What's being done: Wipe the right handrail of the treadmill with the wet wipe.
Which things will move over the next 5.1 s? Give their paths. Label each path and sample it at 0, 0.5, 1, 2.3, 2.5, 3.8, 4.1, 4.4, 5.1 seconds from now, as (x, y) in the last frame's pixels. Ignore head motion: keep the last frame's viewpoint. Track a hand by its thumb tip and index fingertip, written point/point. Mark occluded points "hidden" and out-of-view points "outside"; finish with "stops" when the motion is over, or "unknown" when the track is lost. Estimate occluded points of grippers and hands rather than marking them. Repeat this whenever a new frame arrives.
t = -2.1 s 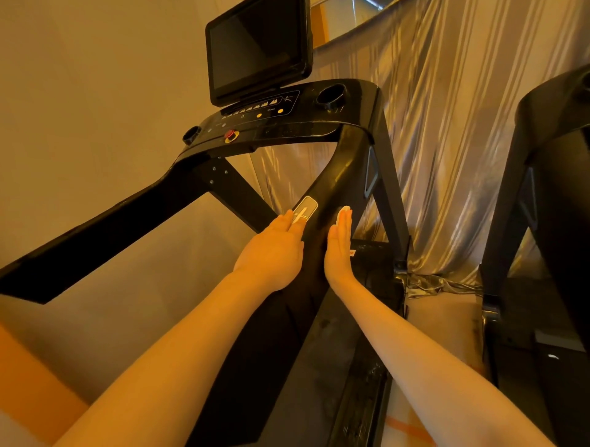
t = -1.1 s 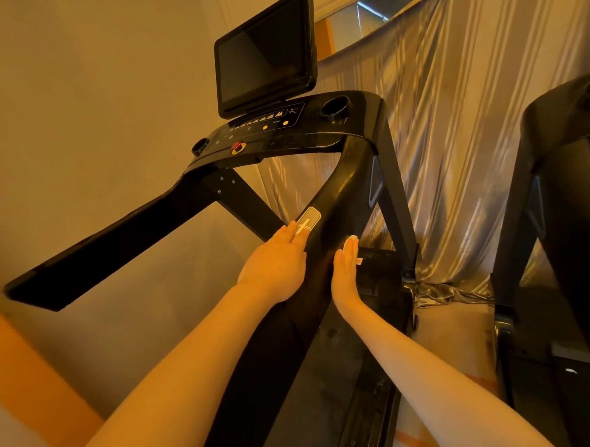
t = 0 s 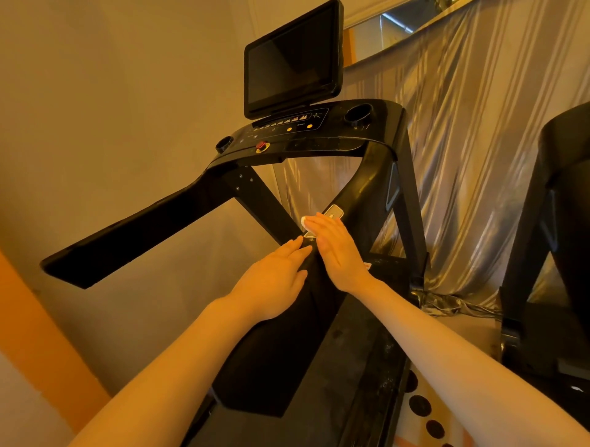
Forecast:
white wet wipe: (306, 223) (316, 216) (317, 223) (327, 235) (329, 239) (327, 249) (331, 243) (328, 255) (338, 251)
right hand: (317, 232)/(305, 220) (324, 225)/(316, 212) (321, 242)/(322, 221) (332, 251)/(336, 230) (332, 255)/(332, 233) (327, 262)/(327, 240) (330, 253)/(335, 230) (325, 267)/(333, 241) (323, 265)/(341, 239)

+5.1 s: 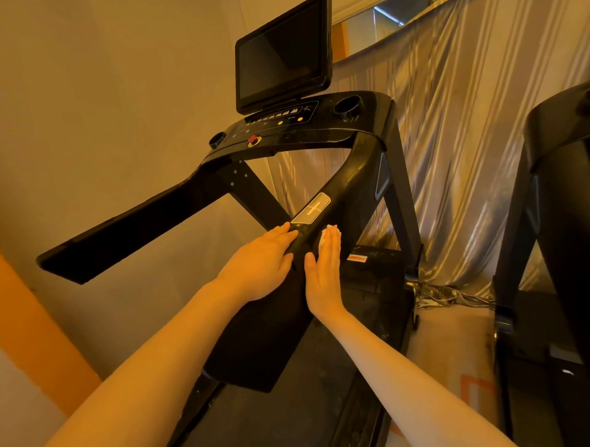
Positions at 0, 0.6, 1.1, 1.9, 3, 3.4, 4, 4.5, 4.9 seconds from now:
white wet wipe: (324, 236) (332, 240) (335, 247) (342, 248) (281, 228) (272, 240) (278, 250) (287, 263) (304, 257)
left hand: (295, 250)/(300, 223) (294, 250)/(300, 224) (294, 250)/(300, 224) (294, 250)/(299, 224) (268, 286)/(270, 252) stops
right hand: (309, 249)/(327, 225) (318, 252)/(336, 232) (320, 259)/(338, 238) (329, 252)/(345, 241) (284, 240)/(278, 224) (277, 258)/(271, 237) (276, 275)/(280, 243) (276, 285)/(294, 249) (290, 269)/(309, 244)

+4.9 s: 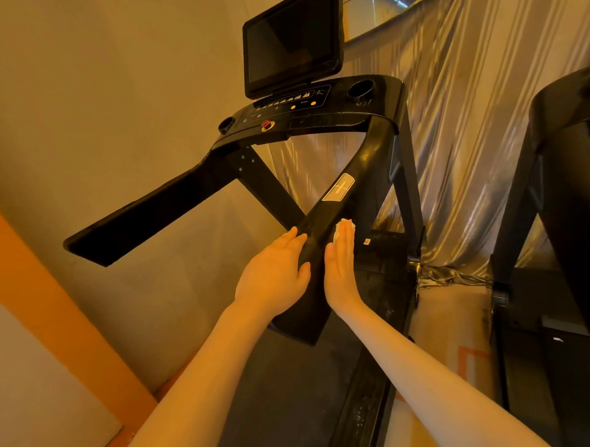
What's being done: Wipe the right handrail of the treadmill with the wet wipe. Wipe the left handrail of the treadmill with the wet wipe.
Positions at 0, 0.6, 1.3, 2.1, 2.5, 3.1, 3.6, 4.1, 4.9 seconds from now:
white wet wipe: (339, 229) (344, 250) (344, 270) (299, 222) (314, 232) (324, 239) (314, 254) (309, 260) (289, 279)
left hand: (313, 254)/(310, 221) (311, 254)/(309, 223) (312, 256)/(309, 224) (290, 244)/(295, 244) (313, 249)/(307, 215) (319, 235)/(320, 217) (310, 251)/(314, 231) (310, 255)/(309, 244) (291, 278)/(289, 253)
right hand: (328, 240)/(342, 218) (329, 261)/(346, 239) (329, 280)/(347, 260) (304, 234)/(293, 219) (316, 221)/(318, 187) (332, 211)/(326, 201) (326, 229)/(310, 210) (328, 242)/(314, 217) (327, 243)/(313, 217)

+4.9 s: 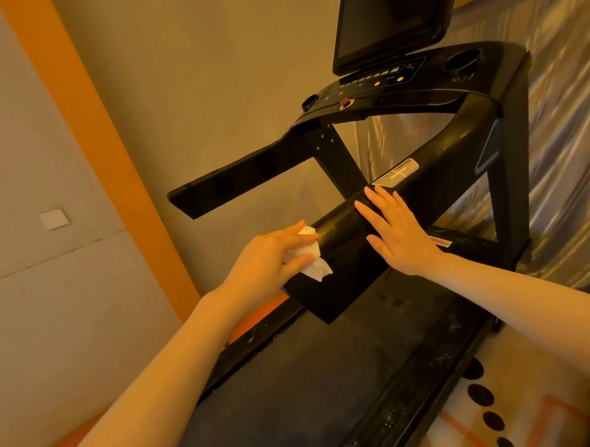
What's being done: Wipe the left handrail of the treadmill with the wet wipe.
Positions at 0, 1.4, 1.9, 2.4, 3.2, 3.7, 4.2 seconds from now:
white wet wipe: (312, 254) (332, 255) (331, 265) (326, 271) (333, 274) (333, 280) (336, 279)
left hand: (313, 254)/(318, 230) (334, 261)/(357, 238) (333, 271)/(360, 251) (331, 278)/(356, 263) (341, 279)/(364, 265) (344, 284)/(363, 272) (345, 284)/(363, 276)
right hand: (364, 229)/(357, 200) (365, 236)/(357, 202) (366, 241)/(359, 206) (364, 256)/(361, 208) stops

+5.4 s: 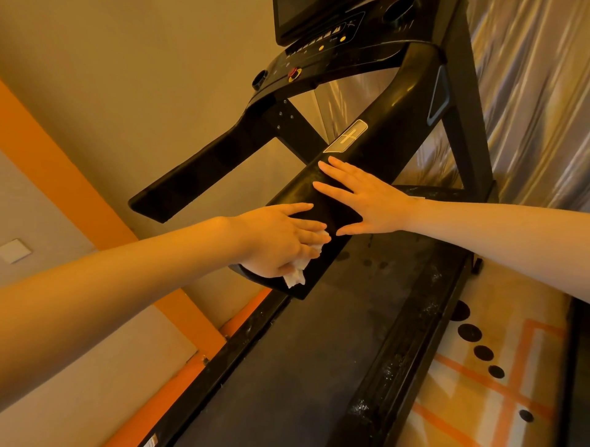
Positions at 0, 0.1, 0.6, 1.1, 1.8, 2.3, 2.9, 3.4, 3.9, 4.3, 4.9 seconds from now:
white wet wipe: (300, 265) (295, 275) (296, 280) (302, 290) (277, 270) (252, 263) (237, 271) (233, 280) (238, 285) (266, 297) (265, 296)
left hand: (308, 266)/(326, 253) (298, 277)/(318, 266) (299, 281)/(320, 271) (307, 287)/(326, 279) (268, 278)/(291, 252) (266, 276)/(238, 247) (240, 281)/(217, 264) (273, 271)/(218, 271) (280, 271)/(221, 275) (311, 287)/(254, 286) (297, 287)/(250, 285)
right hand: (331, 227)/(315, 178) (331, 228)/(315, 178) (332, 227)/(316, 178) (332, 227)/(315, 178) (330, 229)/(311, 181) (297, 265)/(269, 228) (295, 264)/(267, 227) (291, 270)/(265, 235) stops

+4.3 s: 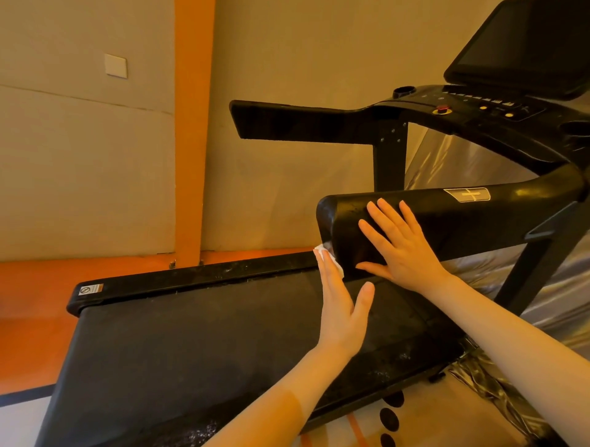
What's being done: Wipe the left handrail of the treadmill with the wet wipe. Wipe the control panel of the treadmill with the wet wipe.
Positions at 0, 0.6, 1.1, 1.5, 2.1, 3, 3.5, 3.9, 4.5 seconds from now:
white wet wipe: (329, 258) (333, 256) (342, 200) (350, 200) (321, 144) (336, 71) (364, 63) (394, 68) (422, 83)
left hand: (374, 279)/(323, 243) (368, 270)/(324, 240) (356, 218)/(353, 192) (361, 203)/(365, 198) (320, 146)/(329, 130) (341, 70)/(343, 69) (369, 60)/(373, 58) (400, 66)/(403, 65) (429, 80)/(432, 80)
right hand: (355, 256)/(357, 213) (355, 256)/(358, 214) (389, 217)/(389, 187) (403, 184)/(397, 175) (355, 149)/(357, 137) (364, 80)/(373, 76) (386, 72)/(397, 63) (415, 76)/(428, 67) (432, 92)/(445, 84)

